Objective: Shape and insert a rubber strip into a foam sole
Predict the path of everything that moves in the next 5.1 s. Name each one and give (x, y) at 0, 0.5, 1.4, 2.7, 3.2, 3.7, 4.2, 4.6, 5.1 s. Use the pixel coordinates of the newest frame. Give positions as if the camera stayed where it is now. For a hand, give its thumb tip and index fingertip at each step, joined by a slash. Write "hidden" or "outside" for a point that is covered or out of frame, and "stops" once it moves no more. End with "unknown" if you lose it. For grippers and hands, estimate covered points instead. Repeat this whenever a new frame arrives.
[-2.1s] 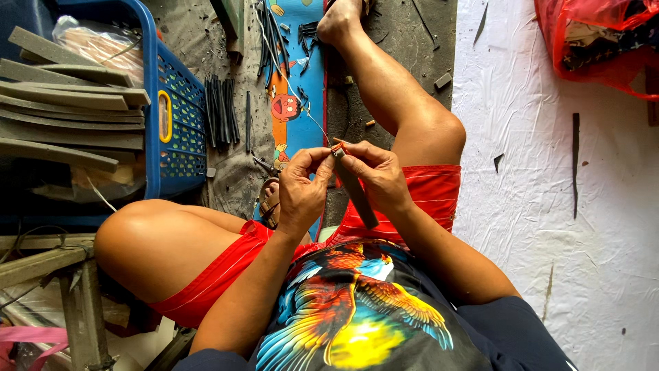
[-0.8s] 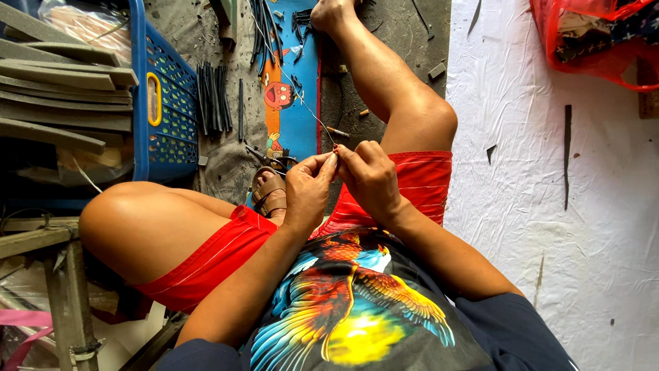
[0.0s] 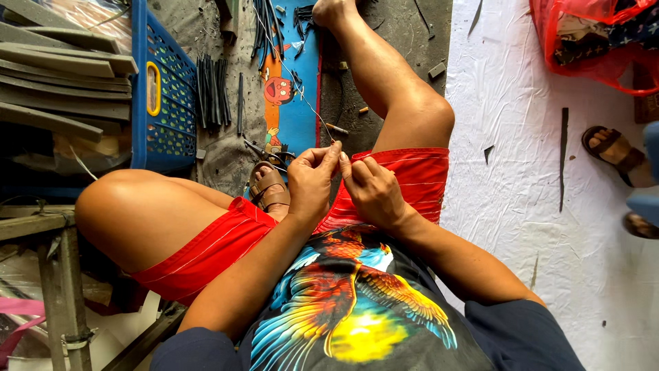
grey foam strip: hidden (366, 201) (340, 180) (358, 206) (359, 200) (361, 203) (365, 202) (380, 199) (375, 205)
black rubber tube strip: hidden hidden outside (293, 113) (298, 112) (296, 109) (308, 105) stops
orange ribbon: (338, 149) (340, 153) (331, 170) (337, 182) (338, 178) (340, 175) hidden hidden hidden
left hand: (338, 144)/(340, 150) (336, 143)/(338, 147) (329, 156)/(330, 162) (327, 160)/(326, 157) (328, 163)/(327, 160) (332, 162)/(331, 157) (337, 160)/(335, 150) (320, 130)/(330, 125) (340, 134)/(345, 130)
right hand: (350, 169)/(338, 157) (343, 158)/(340, 172) outside/(234, 9) (308, 153)/(312, 156) (320, 156)/(328, 162) (324, 151)/(325, 163) (332, 151)/(323, 160) (343, 149)/(339, 155) (344, 150)/(339, 161)

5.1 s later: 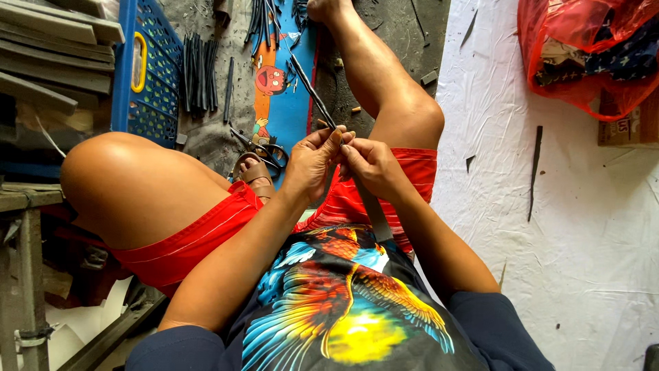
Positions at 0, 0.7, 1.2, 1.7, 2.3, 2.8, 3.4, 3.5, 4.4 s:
grey foam strip: (372, 205) (379, 210) (364, 201) (363, 200) (368, 204) (375, 202) (366, 210) (366, 212) (380, 216)
black rubber tube strip: (314, 95) (318, 101) (321, 102) (323, 104) (323, 104) (321, 105) (322, 105) (323, 105) (332, 108)
left hand: (343, 130)/(346, 127) (348, 133)/(351, 129) (354, 146)/(353, 137) (352, 161)/(354, 148) (360, 170)/(360, 159) (360, 168)/(362, 161) (355, 172)/(352, 165) (354, 172)/(351, 166) (356, 190)/(357, 192)
right hand: (344, 147)/(337, 158) (353, 165)/(356, 149) (357, 157)/(353, 171) (366, 162)/(359, 181) (374, 187)/(367, 192) (364, 171)/(360, 161) (367, 189)/(361, 170) (368, 190)/(359, 170) (351, 155)/(351, 170)

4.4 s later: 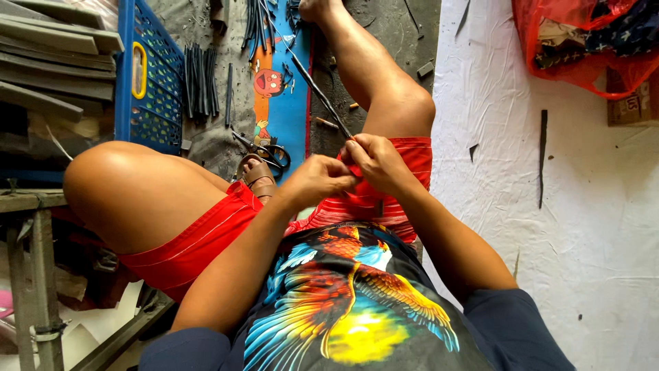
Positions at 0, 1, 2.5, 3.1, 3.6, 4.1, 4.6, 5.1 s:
grey foam strip: (377, 201) (373, 200) (367, 186) (373, 185) (379, 197) (378, 203) (378, 194) hidden
black rubber tube strip: (321, 97) (313, 97) (325, 114) (332, 119) (337, 117) (333, 122) (337, 123) (341, 119)
thin white wire: (276, 31) (275, 34) (280, 40) (284, 48) (292, 48) (288, 51) (293, 55) (296, 55)
left hand: (350, 176)/(351, 179) (341, 127)/(350, 125) (362, 149)/(364, 146) (359, 148)/(363, 143) (381, 173)/(381, 167) (379, 179)/(376, 179) (370, 175)/(371, 177) (379, 164)/(379, 175)
right hand: (344, 142)/(345, 157) (354, 149)/(352, 158) (356, 172)/(359, 169) (361, 176)/(363, 169) (384, 183)/(373, 185) (385, 194)/(370, 193) (381, 187)/(379, 170) (374, 190)/(376, 176)

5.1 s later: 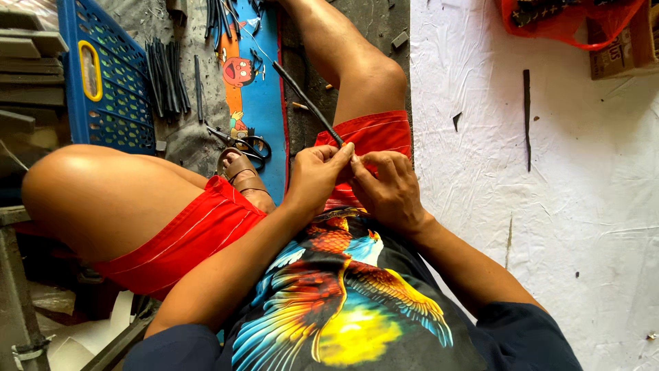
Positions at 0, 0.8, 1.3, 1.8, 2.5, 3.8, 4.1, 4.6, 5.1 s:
black rubber tube strip: (308, 103) (311, 94) (312, 98) (315, 106) (322, 112) (330, 116) (327, 115) stops
orange ribbon: (349, 149) (357, 143) (357, 151) (361, 155) (366, 159) hidden (374, 170) hidden hidden
thin white wire: (251, 39) (253, 29) (253, 26) (250, 30) (255, 36) (265, 38) (264, 37) (268, 40) (254, 33)
left hand: (353, 146)/(356, 157) (342, 123)/(350, 119) (349, 128)/(356, 131) (349, 130)/(356, 133) (349, 131)/(355, 126) (365, 147)/(368, 145) (365, 146)/(367, 145) (367, 149)/(371, 147) (368, 160)/(371, 164)
right hand: (350, 173)/(350, 159) (364, 156)/(364, 151) (360, 159)/(362, 156) (358, 161)/(360, 160) (361, 170)/(368, 160) (369, 176)/(372, 169) (376, 173)/(374, 169) (375, 168)/(377, 166) (366, 141)/(353, 141)

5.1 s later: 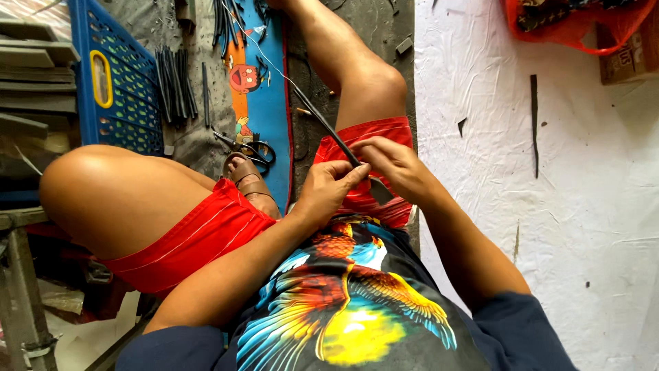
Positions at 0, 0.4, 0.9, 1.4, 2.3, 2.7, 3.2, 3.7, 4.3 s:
black rubber tube strip: (324, 126) (331, 142) (339, 152) (352, 152) (348, 146) (349, 147) (348, 150) stops
thin white wire: (257, 47) (256, 51) (266, 63) (275, 66) (281, 66) (284, 64) (279, 65) (273, 64) (269, 62)
left hand: (369, 170)/(372, 174) (315, 107)/(322, 106) (334, 132)/(341, 132) (355, 142)/(356, 136) (381, 168)/(380, 174) (381, 166)/(382, 178) (361, 150)/(364, 148) (345, 139)/(350, 130) (327, 118)/(334, 118)
right hand: (367, 151)/(354, 151) (352, 167)/(351, 190) (363, 182)/(362, 206) (374, 188)/(382, 177) (388, 192)/(385, 192) (389, 193)/(386, 193) (383, 199)/(382, 194) (373, 192)/(366, 204) (370, 186)/(369, 209)

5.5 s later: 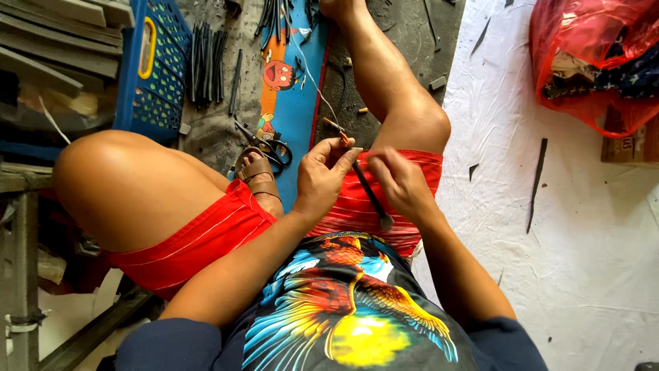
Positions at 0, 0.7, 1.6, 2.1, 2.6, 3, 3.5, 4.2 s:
grey foam strip: (386, 222) hidden hidden hidden hidden (318, 98) (301, 74) hidden
black rubber tube strip: (366, 187) (319, 161) (367, 180) (421, 285) (323, 109) (302, 33) (291, 15) (248, 18)
orange ribbon: (345, 139) hidden hidden (289, 150) stops
thin white wire: (311, 78) (293, 54) (314, 59) (322, 98) hidden hidden hidden hidden
left hand: (358, 151)/(354, 143) (319, 142)/(316, 127) (363, 144)/(356, 146) (411, 259)/(409, 251) (304, 31)/(316, 38) outside outside outside
right hand: (367, 161)/(361, 160) (311, 113)/(311, 120) (379, 206)/(367, 215) (432, 293)/(423, 299) (335, 128)/(319, 137) (300, 7)/(285, 21) outside outside/(228, 3)

